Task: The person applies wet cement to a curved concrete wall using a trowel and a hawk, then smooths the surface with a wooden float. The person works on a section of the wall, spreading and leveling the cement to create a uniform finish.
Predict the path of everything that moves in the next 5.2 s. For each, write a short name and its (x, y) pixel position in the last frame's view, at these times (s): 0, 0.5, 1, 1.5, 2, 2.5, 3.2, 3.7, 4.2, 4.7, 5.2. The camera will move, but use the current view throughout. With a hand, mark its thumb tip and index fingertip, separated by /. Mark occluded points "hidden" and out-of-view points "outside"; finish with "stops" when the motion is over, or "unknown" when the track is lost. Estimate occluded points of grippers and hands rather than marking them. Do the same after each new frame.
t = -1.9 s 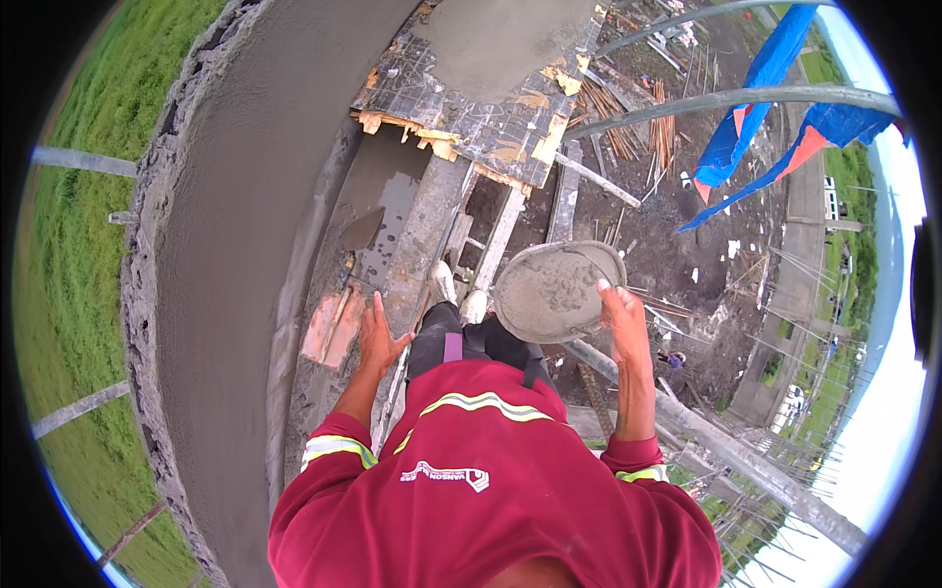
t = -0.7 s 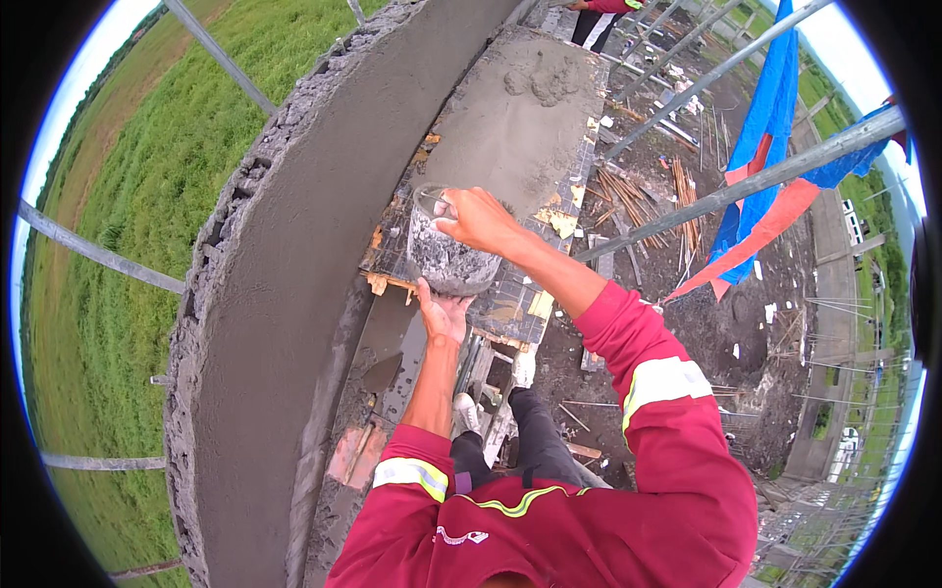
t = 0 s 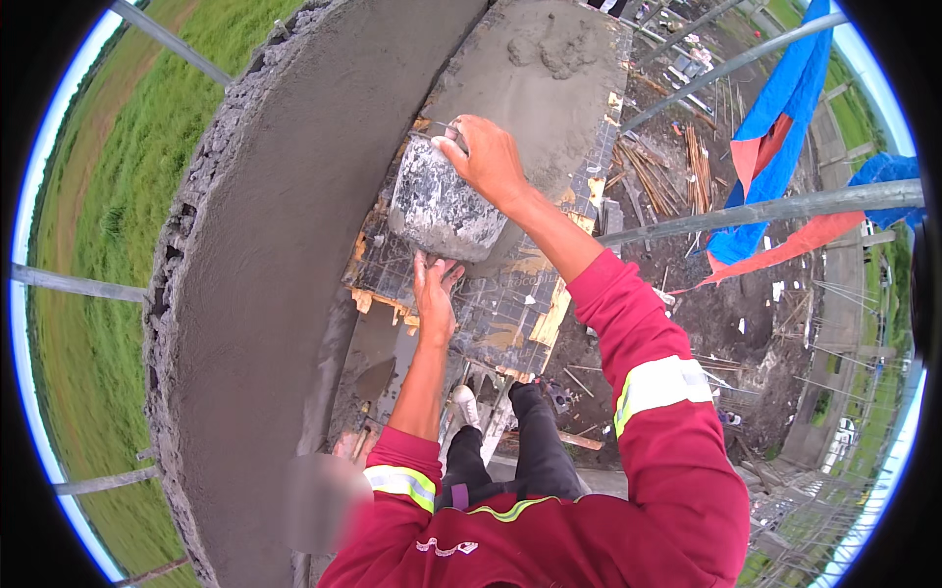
cement-stained bucket: (446, 201) (456, 185) (499, 124) (471, 123) (475, 129) (489, 105) (530, 76) (517, 77) (456, 46) (494, 195) (470, 314)
left hand: (435, 259)/(423, 243) (421, 223)/(397, 215) (471, 111)/(430, 106) (409, 111)/(419, 109) (401, 121)/(401, 106) (404, 58)/(410, 35) outside (481, 28)/(460, 29) (380, 27)/(402, 12) (417, 293)/(404, 277) (414, 441)/(398, 432)
right hand: (441, 143)/(458, 135) (469, 110)/(486, 113) (560, 96)/(560, 109) (541, 87)/(545, 98) (551, 106)/(551, 117) (588, 86)/(584, 90) (624, 28)/(609, 19) (584, 84)/(576, 88) outside (594, 59)/(560, 80) (485, 206)/(494, 222)

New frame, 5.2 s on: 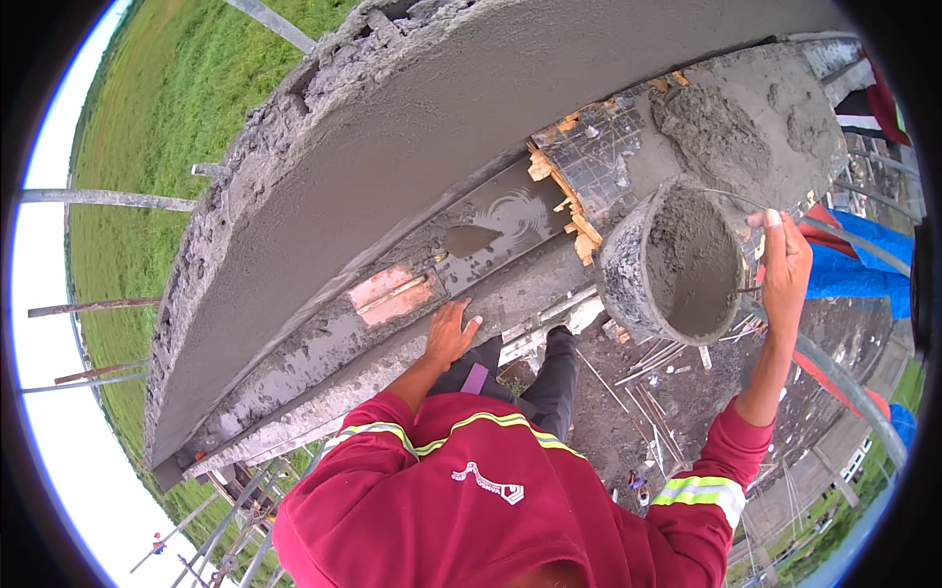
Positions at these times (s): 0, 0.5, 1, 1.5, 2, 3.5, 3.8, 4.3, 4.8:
cement-stained bucket: (673, 265) (642, 232) (641, 220) stops
left hand: (476, 319)/(465, 301) (487, 323)/(469, 292) (490, 332)/(471, 283) (484, 335)/(471, 284) (481, 331)/(466, 281) outside outside outside outside
right hand: (770, 214)/(754, 225) (692, 189)/(680, 187) (826, 193)/(851, 183) unknown

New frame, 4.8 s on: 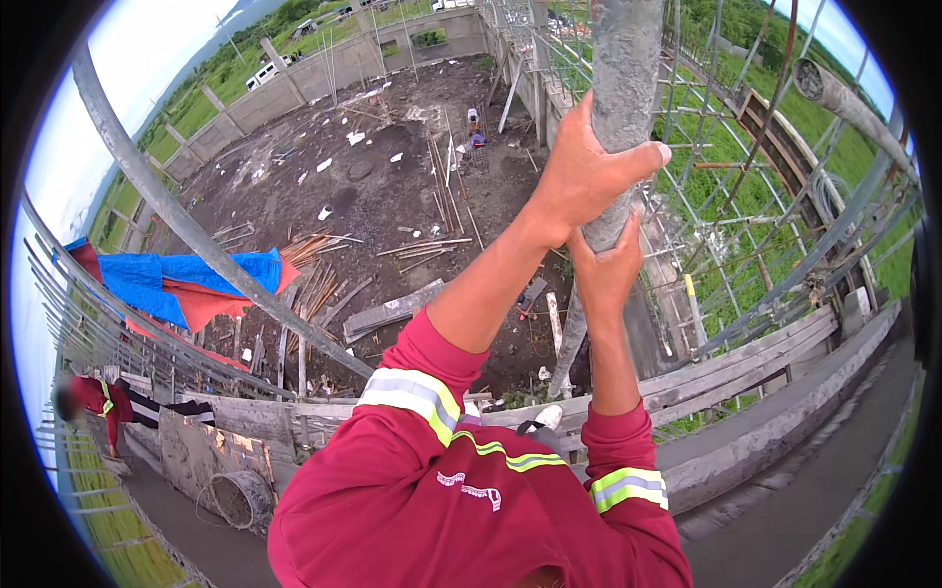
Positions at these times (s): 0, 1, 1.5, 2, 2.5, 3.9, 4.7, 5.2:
left hand: (664, 151)/(639, 112) (509, 139)/(487, 108) (450, 143)/(428, 114) (804, 195)/(787, 169) (845, 191)/(838, 172) (885, 196)/(876, 187) (892, 191)/(883, 178) (890, 187)/(886, 175)
right hand: (571, 220)/(614, 201) (841, 209)/(865, 216) (832, 198)/(839, 199) (824, 199)/(825, 195) (904, 214)/(904, 213) (901, 201)/(891, 185) (868, 200)/(867, 191) (861, 194)/(861, 186)

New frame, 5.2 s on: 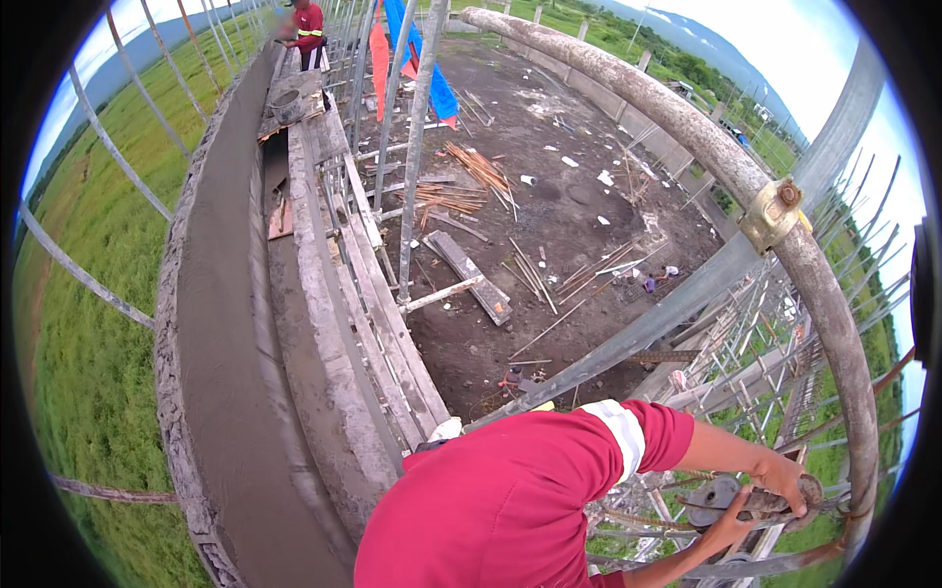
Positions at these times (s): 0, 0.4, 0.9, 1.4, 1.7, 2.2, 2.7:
rusty hooked pulley with rope: (743, 504) (769, 497) (772, 494) (796, 456) (748, 481) (743, 479) (758, 498)
left hand: (799, 515)/(810, 508) (793, 518)/(797, 500) (806, 497)/(798, 486) (829, 435)/(828, 436) (832, 455)/(829, 451) (833, 477)/(832, 469) (813, 498)/(811, 489)
right hand: (747, 489)/(761, 499) (753, 479)/(775, 501) (763, 483)/(777, 496) (787, 455)/(809, 458) (791, 461)/(810, 458) (788, 458)/(811, 459) (756, 486)/(762, 495)

